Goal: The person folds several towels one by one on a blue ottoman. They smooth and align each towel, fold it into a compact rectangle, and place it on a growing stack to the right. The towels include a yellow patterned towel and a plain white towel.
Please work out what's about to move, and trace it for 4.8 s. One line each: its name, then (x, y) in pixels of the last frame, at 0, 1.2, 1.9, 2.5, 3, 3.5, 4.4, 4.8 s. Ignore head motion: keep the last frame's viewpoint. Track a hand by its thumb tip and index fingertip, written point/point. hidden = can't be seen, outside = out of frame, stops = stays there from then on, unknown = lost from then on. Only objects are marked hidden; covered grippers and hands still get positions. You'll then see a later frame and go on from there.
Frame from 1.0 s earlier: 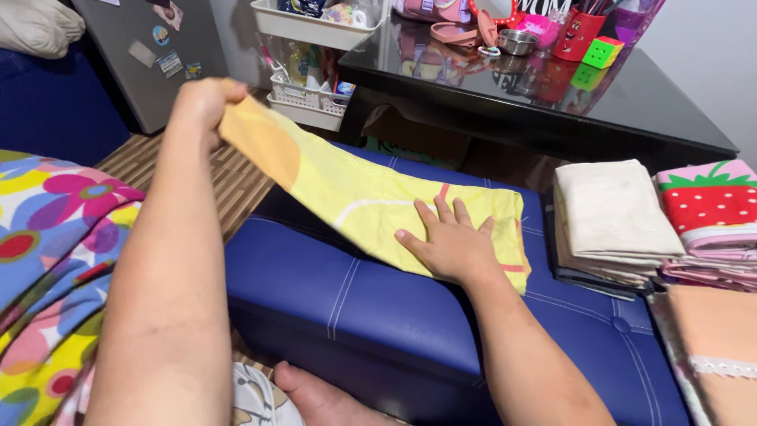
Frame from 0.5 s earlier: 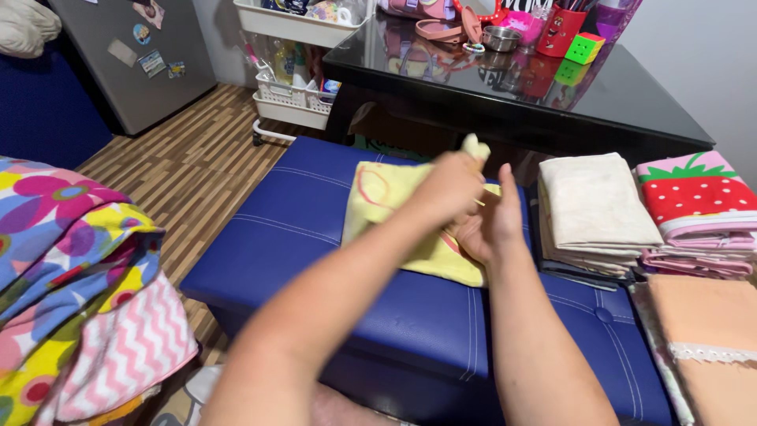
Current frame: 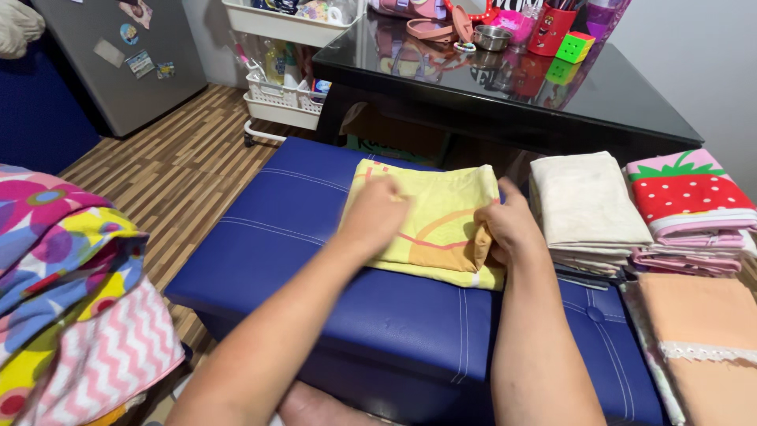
yellow patterned towel: (428, 222) (407, 230) (409, 215) (415, 226) (457, 224) (459, 232) (412, 228) (405, 221)
left hand: (408, 201)/(397, 198) (315, 238)/(320, 235) (360, 203)/(363, 190) (371, 198)/(388, 202) (489, 291)/(494, 241) (448, 175)/(439, 158) (327, 235)/(321, 192) (443, 280)/(448, 262)
right hand: (479, 216)/(488, 184) (479, 254)/(469, 223) (395, 236)/(401, 197) (438, 196)/(434, 184) (490, 207)/(500, 179) (496, 219)/(503, 184) (475, 205)/(473, 181) (477, 228)/(482, 202)

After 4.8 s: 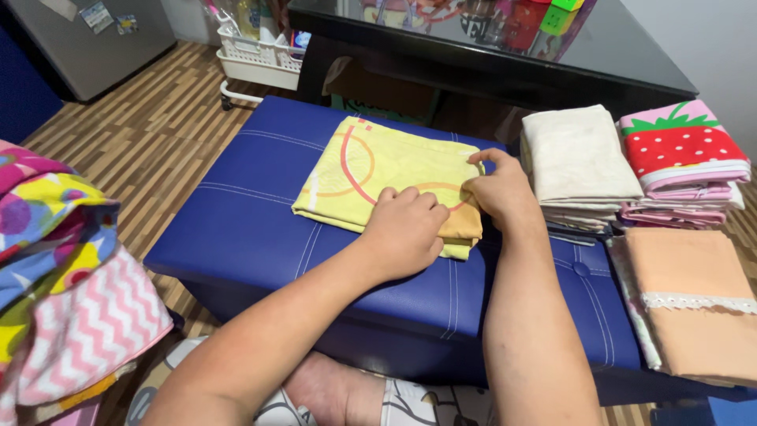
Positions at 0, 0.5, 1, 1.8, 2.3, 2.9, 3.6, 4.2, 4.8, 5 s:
yellow patterned towel: (394, 181) (393, 184) (391, 184) (389, 186) (383, 189) (431, 201) (453, 197) (444, 204) (441, 175) (450, 164)
left hand: (432, 240)/(438, 222) (427, 241)/(430, 234) (407, 227)/(407, 220) (367, 139)/(357, 117) (330, 179)/(315, 179) (447, 177)/(453, 173) (460, 226)/(456, 195) (432, 162)/(421, 142) (420, 127)/(428, 106) (422, 139)/(439, 118)
right hand: (467, 188)/(473, 162) (470, 190)/(476, 165) (419, 184)/(416, 145) (379, 200)/(424, 151) (364, 223)/(389, 158) (476, 135)/(450, 142) (475, 185)/(470, 159) (468, 194)/(484, 140) (449, 170)/(449, 152) (459, 156)/(458, 128)

